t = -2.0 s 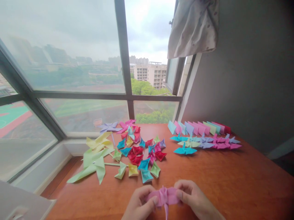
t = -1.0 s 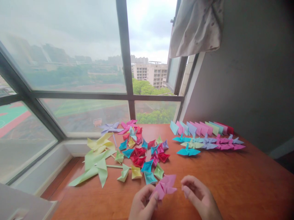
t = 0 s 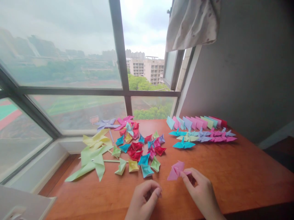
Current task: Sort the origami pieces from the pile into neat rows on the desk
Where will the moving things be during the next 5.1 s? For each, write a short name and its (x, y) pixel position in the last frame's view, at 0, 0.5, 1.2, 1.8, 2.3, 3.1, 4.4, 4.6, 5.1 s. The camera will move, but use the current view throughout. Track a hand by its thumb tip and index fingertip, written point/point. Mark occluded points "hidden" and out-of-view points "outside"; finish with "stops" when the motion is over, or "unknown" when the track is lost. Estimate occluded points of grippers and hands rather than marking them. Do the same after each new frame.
pink paper crane: (175, 170) (202, 151) (200, 146) (199, 144) (200, 145) stops
light blue paper crane: (130, 129) (130, 129) (130, 129) (130, 129) (130, 129) (130, 129) (173, 172) (183, 194) (178, 190)
left hand: (160, 189)/(161, 197) (160, 189)/(161, 195) (160, 189)/(161, 195) (160, 189)/(161, 195) (160, 189)/(161, 195) (135, 152)/(135, 152) (168, 166)/(173, 167) (178, 185)/(183, 189) (177, 198)/(176, 206)
right hand: (182, 174)/(183, 179) (207, 154)/(209, 159) (204, 146)/(205, 149) (201, 145)/(202, 148) (201, 147)/(203, 151) (186, 160)/(189, 167) (191, 162)/(185, 168) (182, 183)/(181, 188) (180, 182)/(178, 185)

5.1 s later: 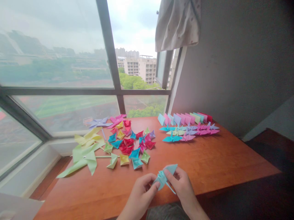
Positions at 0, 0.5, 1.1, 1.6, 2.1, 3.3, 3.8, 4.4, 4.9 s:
light blue paper crane: (163, 177) (159, 184) (158, 170) (184, 153) (200, 140) (200, 137) stops
left hand: (161, 184)/(161, 191) (151, 190)/(150, 199) (155, 175)/(153, 185) (156, 177)/(155, 188) (155, 177)/(155, 189) (156, 178)/(155, 189) (146, 160)/(147, 167) (129, 118)/(126, 115) (125, 122)/(126, 123)
right hand: (164, 170)/(164, 174) (171, 168)/(170, 167) (161, 179)/(160, 181) (189, 159)/(189, 161) (204, 144)/(204, 146) (201, 141)/(201, 143) (178, 150)/(177, 154) (175, 153)/(175, 157) (175, 152)/(175, 156)

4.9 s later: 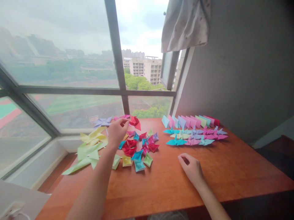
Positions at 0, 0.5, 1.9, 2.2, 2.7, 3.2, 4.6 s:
red paper crane: (135, 122) (168, 165) (158, 187) (151, 170) (166, 169) (221, 148) (218, 141)
left hand: (129, 123)/(129, 124) (162, 174)/(166, 175) (151, 187)/(149, 194) (148, 174)/(147, 180) (157, 179)/(158, 187) (156, 180)/(156, 189) (157, 182)/(156, 189)
right hand: (180, 157)/(179, 160) (175, 173)/(170, 168) (177, 178)/(176, 187) (169, 179)/(170, 185) (172, 175)/(170, 176) (225, 152)/(226, 154) (223, 142)/(222, 140)

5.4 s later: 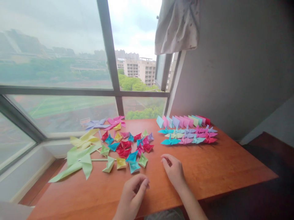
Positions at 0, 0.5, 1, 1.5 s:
left hand: (148, 181)/(148, 189) (131, 171)/(133, 171) (134, 175)/(136, 172) (133, 176)/(136, 177)

